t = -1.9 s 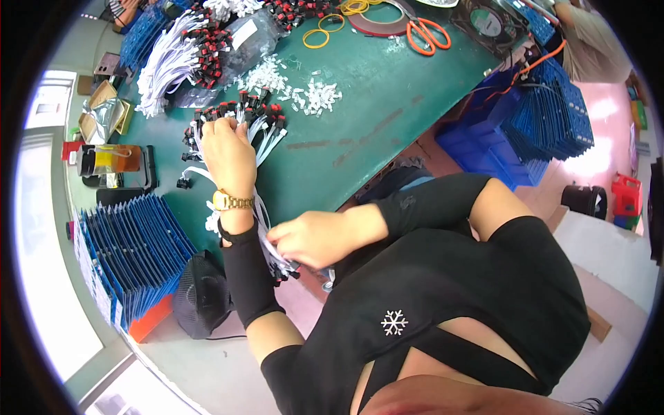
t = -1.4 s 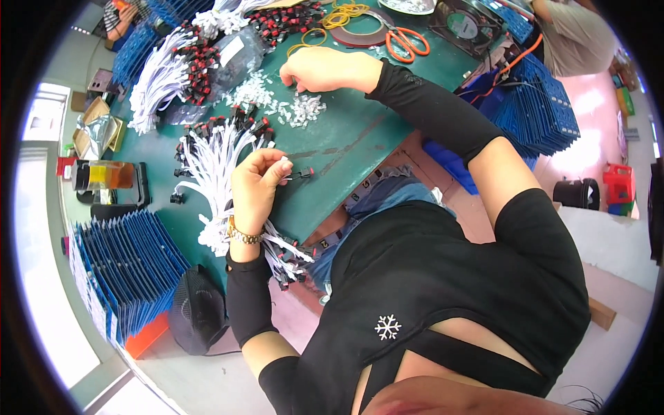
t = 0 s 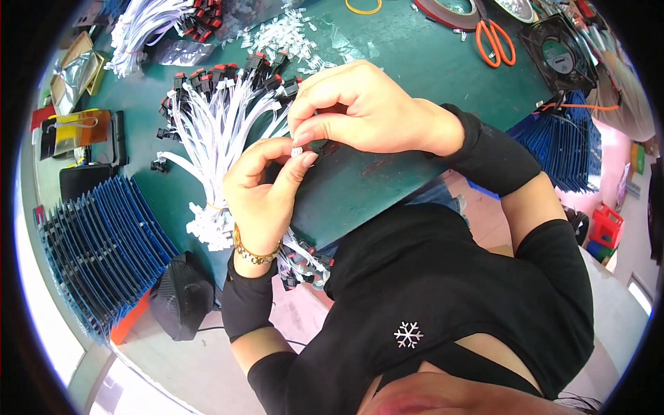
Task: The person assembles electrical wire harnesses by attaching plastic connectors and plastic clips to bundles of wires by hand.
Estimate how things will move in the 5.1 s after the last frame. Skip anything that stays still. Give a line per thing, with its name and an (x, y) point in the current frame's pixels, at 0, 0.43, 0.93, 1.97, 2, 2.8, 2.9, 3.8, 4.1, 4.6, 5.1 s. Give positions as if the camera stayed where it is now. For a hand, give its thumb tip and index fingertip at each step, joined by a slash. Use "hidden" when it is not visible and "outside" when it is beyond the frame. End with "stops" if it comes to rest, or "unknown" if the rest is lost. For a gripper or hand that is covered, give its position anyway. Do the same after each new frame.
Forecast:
bundle of white wires with red and black switches: (216, 161) (214, 163) (218, 164) (215, 150) (212, 147) (209, 156) (214, 147) (217, 154) (210, 164) (200, 170) (190, 183)
small clear plastic piece: (298, 146) (297, 151) (305, 158) hidden hidden hidden hidden hidden hidden hidden hidden
small clear plastic piece: hidden hidden hidden hidden hidden hidden hidden hidden hidden (327, 58) (287, 28)
left hand: (310, 157)/(298, 148) (308, 160)/(296, 150) (309, 160)/(301, 153) (292, 150)/(287, 152) (290, 149)/(286, 151) (300, 215)/(292, 178) (287, 191)/(285, 182) (298, 129)/(286, 126) (293, 133)/(273, 133) (275, 136)/(266, 126) (266, 145)/(268, 119)
right hand: (302, 134)/(299, 127) (304, 140)/(301, 133) (307, 150)/(303, 140) (292, 163)/(290, 149) (293, 165)/(288, 150) (278, 172)/(266, 146) (283, 166)/(280, 147) (336, 85)/(338, 83) (325, 72)/(323, 63) (337, 57)/(337, 55) (301, 30)/(291, 27)

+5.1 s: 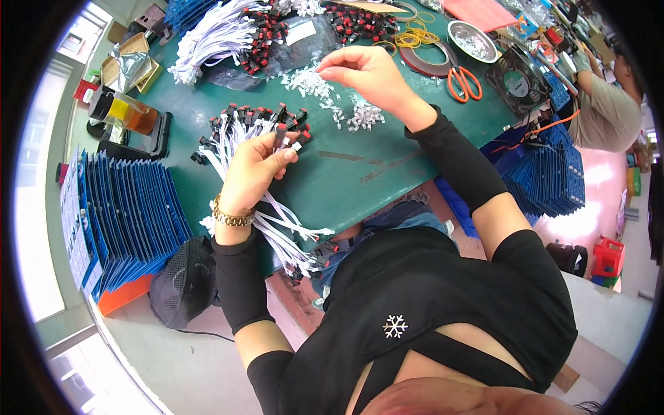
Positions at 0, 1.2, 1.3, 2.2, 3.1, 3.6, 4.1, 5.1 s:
bundle of white wires with red and black switches: (228, 171) (247, 154) (246, 153) (249, 150) (250, 149) (251, 149) (242, 156) (255, 156)
small clear plastic piece: (316, 72) (300, 126) (300, 125) (293, 127) (294, 132) (294, 137) (292, 144) hidden
left hand: (292, 152)/(295, 136) (296, 141)/(297, 139) (295, 141)/(296, 140) (293, 142)/(292, 140) (295, 143)/(294, 142) (300, 145)/(299, 145) (302, 149)/(303, 147) (312, 148)/(305, 156)
right hand: (325, 74)/(319, 71) (307, 119)/(301, 122) (306, 118)/(301, 121) (300, 124)/(300, 120) (300, 127)/(302, 126) (301, 130)/(310, 135) (297, 137)/(304, 144) (349, 109)/(351, 112)

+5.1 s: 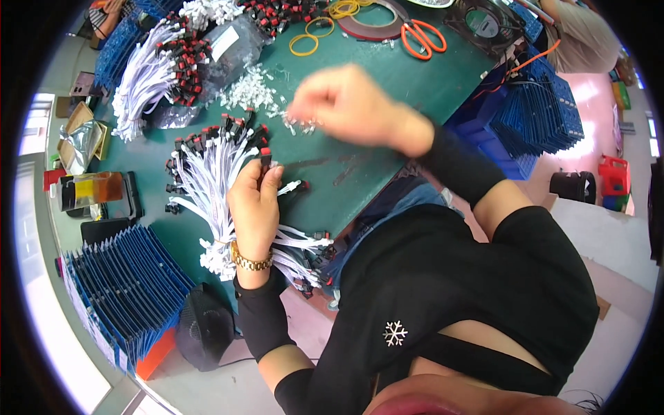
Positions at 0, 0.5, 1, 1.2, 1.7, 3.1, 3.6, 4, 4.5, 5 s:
bundle of white wires with red and black switches: (218, 197) (217, 206) (204, 207) (199, 208) (201, 207) (206, 203) (204, 208) (206, 210) (208, 204) (210, 218)
small clear plastic piece: hidden (294, 93) (236, 170) (234, 173) (236, 165) (236, 174) (238, 178) (247, 178) hidden hidden
left hand: (274, 167)/(269, 177) (276, 173)/(272, 177) (244, 175)/(243, 173) (238, 179)/(239, 174) (241, 177)/(242, 173) (245, 178)/(246, 177) (247, 178)/(245, 173) (255, 176)/(250, 170) (266, 214)/(265, 197) (236, 167)/(225, 160)
right hand: (295, 116)/(299, 117) (301, 90)/(294, 88) (241, 168)/(233, 164) (242, 170)/(230, 170) (241, 156)/(237, 157) (240, 171)/(238, 160) (244, 170)/(238, 167) (246, 174)/(249, 172) (248, 159)/(256, 163) (298, 296)/(281, 290)

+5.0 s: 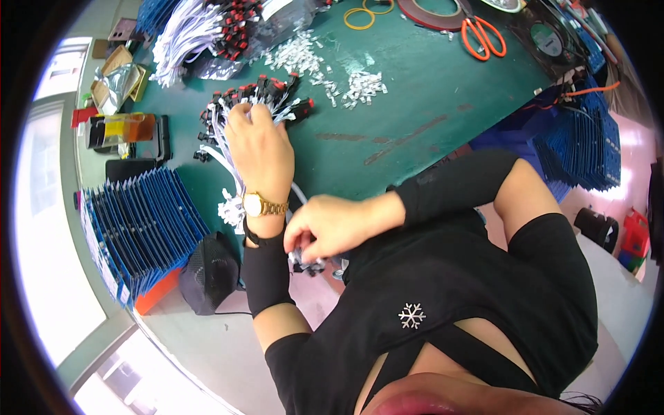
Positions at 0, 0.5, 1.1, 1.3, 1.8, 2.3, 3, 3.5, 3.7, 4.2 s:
bundle of white wires with red and black switches: (239, 166) (247, 165) (254, 162) (253, 164) (240, 167) (240, 166) (235, 163) (232, 155) stops
small clear plastic piece: hidden hidden hidden hidden (323, 66) (326, 59) (275, 118) (278, 117) stops
left hand: (274, 121)/(264, 113) (284, 136)/(285, 123) (333, 134)/(328, 123) (324, 132)/(322, 123) (279, 117)/(285, 119) (281, 117)/(295, 113) (277, 125)/(278, 119) (274, 126)/(274, 126) (277, 124)/(278, 126) (282, 127)/(281, 126)
right hand: (307, 258)/(293, 249) (331, 256)/(314, 246) (348, 260)/(322, 255) (345, 75)/(328, 68) (330, 63)/(321, 60) (333, 55)/(328, 50) (283, 112)/(273, 110) (288, 107)/(283, 105) stops

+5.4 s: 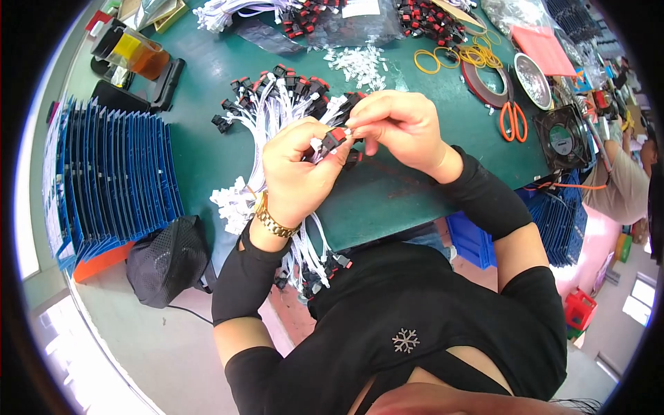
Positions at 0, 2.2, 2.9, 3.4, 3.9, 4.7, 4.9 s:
bundle of white wires with red and black switches: (264, 145) (269, 145) (269, 142) (271, 138) (274, 136) stops
left hand: (347, 141)/(339, 138) (342, 146)/(339, 136) (325, 131)/(328, 133) stops
right hand: (358, 129)/(352, 125) (374, 96)/(366, 87) (345, 123)/(336, 119) (349, 121)/(339, 117) (346, 123)/(338, 118) stops

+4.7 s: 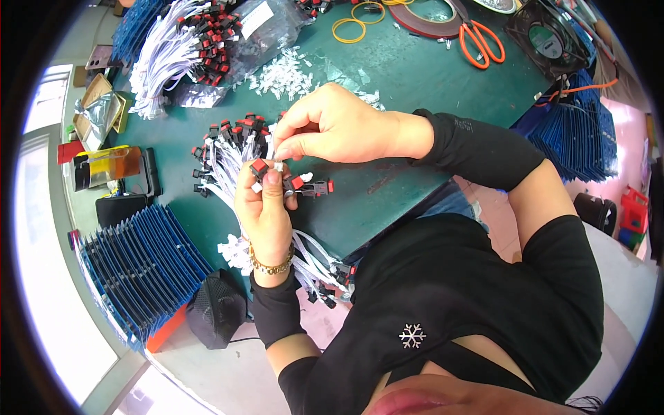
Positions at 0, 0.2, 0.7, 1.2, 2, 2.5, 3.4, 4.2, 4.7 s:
small clear plastic piece: hidden hidden hidden hidden hidden (312, 87) (277, 159) (269, 165) (269, 168)
left hand: (272, 167)/(276, 166) (273, 170)/(277, 167) (277, 166)/(279, 164) (278, 165)/(282, 160) (311, 173)/(306, 172) (309, 164)/(309, 163) (283, 170)/(293, 161) (275, 173)/(287, 163) (271, 174)/(283, 169)
right hand: (285, 154)/(276, 148) (286, 156)/(279, 149) (285, 157)/(279, 149) (289, 161)/(280, 152) (303, 94)/(301, 92) (322, 84)/(314, 79) (285, 150)/(279, 150) (274, 160)/(275, 153) (274, 162)/(276, 155)

